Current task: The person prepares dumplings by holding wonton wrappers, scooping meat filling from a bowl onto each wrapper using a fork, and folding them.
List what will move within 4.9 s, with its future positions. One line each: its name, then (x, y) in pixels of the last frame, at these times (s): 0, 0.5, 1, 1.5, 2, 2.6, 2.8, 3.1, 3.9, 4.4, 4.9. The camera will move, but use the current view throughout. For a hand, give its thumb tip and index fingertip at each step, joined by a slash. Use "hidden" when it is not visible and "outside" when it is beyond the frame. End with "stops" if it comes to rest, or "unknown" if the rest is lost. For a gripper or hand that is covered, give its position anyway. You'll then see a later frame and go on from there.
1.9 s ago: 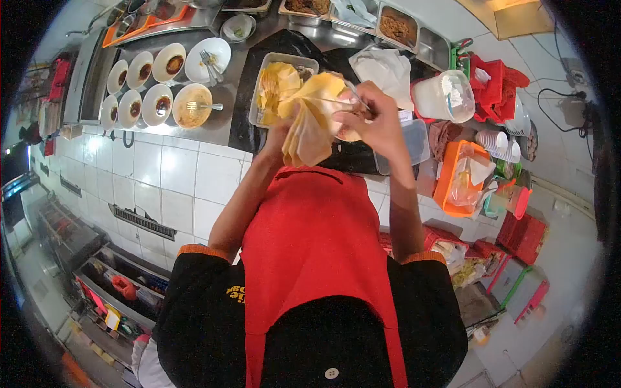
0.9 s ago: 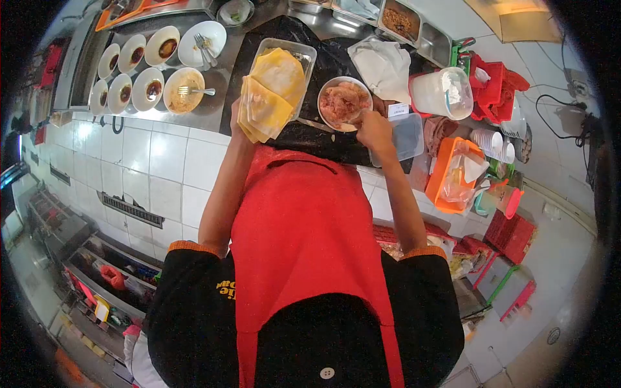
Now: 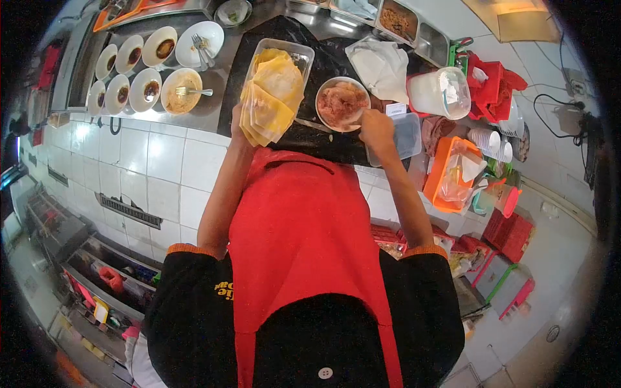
stack of yellow wonton wrappers: (271, 100) (306, 104) (301, 96) (304, 96) (309, 100) (288, 91) (263, 93) (256, 99) (267, 101) (304, 97) (305, 98)
metal fork: (355, 125) (358, 94) (354, 95) (345, 88) (355, 87) (328, 118) (356, 117) (356, 119) (366, 114) (352, 86) (361, 86)
left hand: (247, 93)/(266, 86) (280, 88)/(306, 93) (280, 93)/(297, 96) (276, 87)/(300, 86) (283, 89)/(303, 93) (253, 86)/(283, 69) (242, 93)/(255, 77) (227, 97)/(246, 83) (241, 96)/(262, 90) (274, 82)/(304, 84) (277, 89)/(299, 86)
right hand: (366, 126)/(366, 122) (368, 103)/(358, 88) (370, 102)/(359, 93) (360, 99)/(350, 88) (352, 103)/(355, 89) (340, 129)/(334, 111) (363, 122)/(358, 116) (362, 128)/(363, 122) (378, 121)/(376, 116) (366, 96)/(359, 88) (377, 98)/(363, 89)

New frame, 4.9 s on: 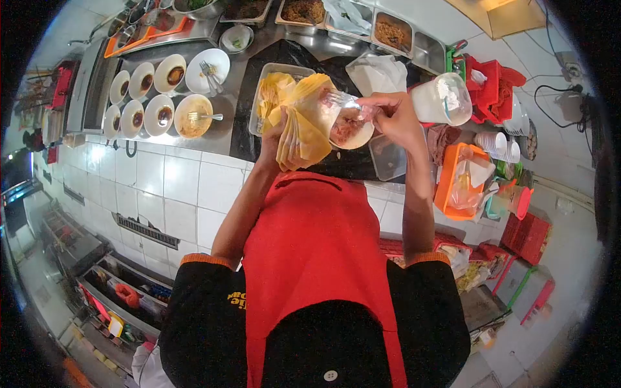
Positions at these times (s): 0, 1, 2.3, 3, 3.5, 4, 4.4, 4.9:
stack of yellow wonton wrappers: (307, 118) (279, 118) (284, 129) (299, 114) (307, 119) (303, 117) (308, 119) (286, 113)
metal fork: (357, 103) (373, 134) (371, 139) (362, 114) (354, 106) (350, 108) (354, 108) (339, 135)
left hand: (280, 112)/(300, 107) (247, 111)/(269, 107) (257, 121)/(278, 119) (270, 106)/(297, 105) (287, 122)/(302, 109) (270, 107)/(300, 100) (280, 111)/(306, 106) (252, 115)/(277, 104)
right hand: (373, 112)/(359, 105) (380, 136)/(378, 132) (382, 141)/(379, 138) (376, 120)/(368, 112) (370, 113)/(358, 106) (367, 119)/(354, 107) (356, 118)/(355, 106) (348, 145)/(342, 130)

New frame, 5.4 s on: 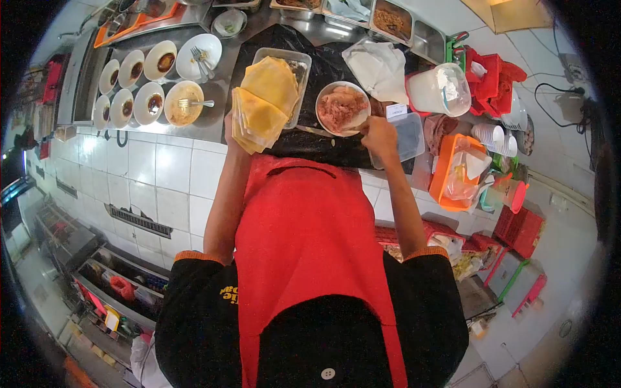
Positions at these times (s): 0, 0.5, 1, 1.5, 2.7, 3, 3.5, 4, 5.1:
stack of yellow wonton wrappers: (264, 103) (267, 105) (277, 114) (294, 111) (308, 115) (276, 97) (261, 108) (266, 111) (286, 103)
metal fork: (360, 128) (357, 124) (360, 124) (346, 100) (350, 104) (321, 130) (358, 122) (360, 126) (363, 102)
left hand: (233, 105)/(252, 93) (238, 103)/(258, 93) (253, 110)/(273, 105) (269, 99)/(297, 94) (288, 109)/(305, 103) (255, 102)/(272, 92) (232, 108)/(249, 98) (241, 110)/(259, 100) (259, 99)/(282, 93)
right hand: (366, 131)/(364, 126) (364, 130)/(364, 125) (370, 132)/(366, 126) (354, 106)/(351, 99) (333, 114)/(340, 109) (329, 136)/(321, 121) (365, 128)/(363, 123) (368, 131)/(366, 126) (371, 103)/(363, 94)

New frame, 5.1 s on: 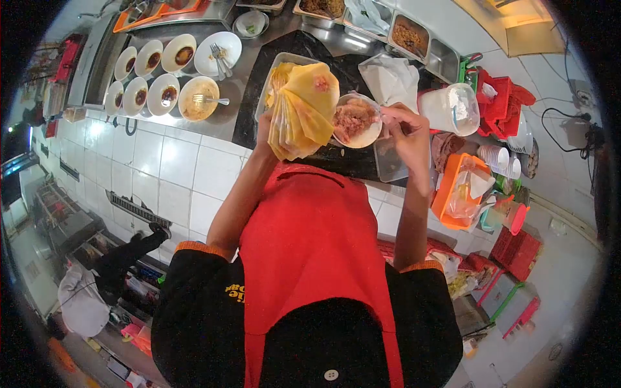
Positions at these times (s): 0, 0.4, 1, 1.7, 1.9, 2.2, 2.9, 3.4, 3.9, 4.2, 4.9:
stack of yellow wonton wrappers: (304, 109) (313, 114) (307, 111) (325, 127) (325, 125) (323, 123) (270, 106) (204, 112) (217, 180) (221, 184) (249, 113)
metal fork: (378, 115) (365, 102) (368, 102) (362, 106) (370, 81) (357, 106) (296, 107) (320, 77) (334, 93) (342, 103) (360, 126)
left hand: (278, 102)/(301, 98) (284, 104)/(308, 101) (280, 101)/(305, 94) (301, 105)/(327, 112) (300, 106)/(327, 112) (304, 108)/(328, 112) (241, 88)/(276, 82) (179, 117)/(195, 99) (187, 190)/(201, 166) (196, 185)/(202, 172) (220, 114)/(236, 104)
right hand: (386, 117)/(379, 107) (380, 117)/(365, 104) (372, 115)/(369, 104) (360, 110)/(358, 101) (369, 98)/(371, 91) (344, 122)/(349, 111) (279, 125)/(286, 98) (314, 84)/(322, 69) (271, 121)/(272, 117) (223, 153)/(223, 149) (362, 128)/(355, 121)

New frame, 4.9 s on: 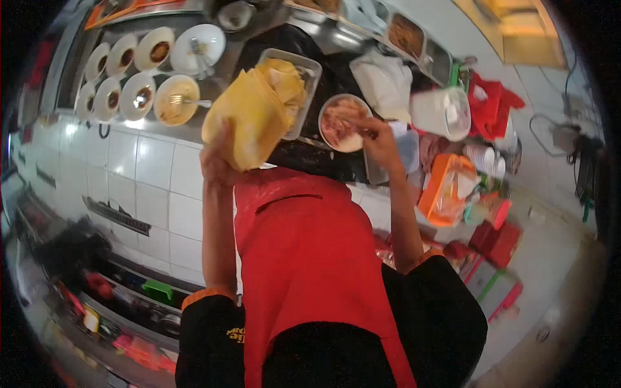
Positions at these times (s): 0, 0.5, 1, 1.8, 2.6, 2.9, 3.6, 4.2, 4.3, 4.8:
stack of yellow wonton wrappers: (247, 118) (307, 117) (318, 117) (352, 116) (353, 109) (353, 116) (288, 107) (304, 117) (309, 120) (347, 126)
metal fork: (361, 130) (365, 141) (363, 136) (380, 115) (382, 124) (391, 118) (369, 132) (364, 139) (367, 143) (380, 126)
left hand: (215, 121)/(230, 108) (289, 105)/(303, 101) (308, 102)/(315, 101) (347, 109)/(352, 107) (343, 95)/(349, 94) (349, 107)/(353, 106) (264, 96)/(283, 90) (287, 100)/(303, 99) (292, 103)/(307, 102) (333, 105)/(351, 112)
right hand: (362, 131)/(356, 125) (371, 147)/(369, 144) (372, 144)/(370, 140) (387, 126)/(386, 117) (391, 128)/(389, 119) (388, 135)/(391, 122) (376, 142)/(373, 138) (370, 147)/(366, 141) (375, 151)/(374, 148) (390, 137)/(388, 130)

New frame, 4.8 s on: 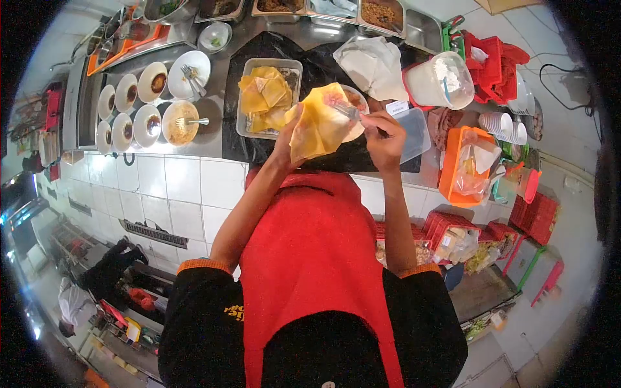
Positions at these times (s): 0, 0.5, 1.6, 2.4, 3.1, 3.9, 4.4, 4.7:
stack of yellow wonton wrappers: (319, 120) (315, 119) (282, 117) (273, 123) (305, 123) (276, 120) (307, 123) (297, 117)
metal fork: (355, 113) (357, 109) (340, 121) (354, 132) (341, 106) (364, 136) (346, 110) (344, 112)
left hand: (298, 104)/(323, 105) (298, 110)/(313, 107) (257, 106)/(278, 95) (251, 114)/(273, 105) (280, 107)/(305, 102) (251, 111)/(274, 102) (277, 110)/(306, 104) (270, 112)/(295, 106)
right hand: (368, 122)/(363, 116) (376, 121)/(361, 110) (345, 137)/(342, 121) (361, 134)/(363, 130) (356, 116)/(348, 106) (372, 141)/(368, 133) (359, 118)/(353, 109) (371, 127)/(359, 118)

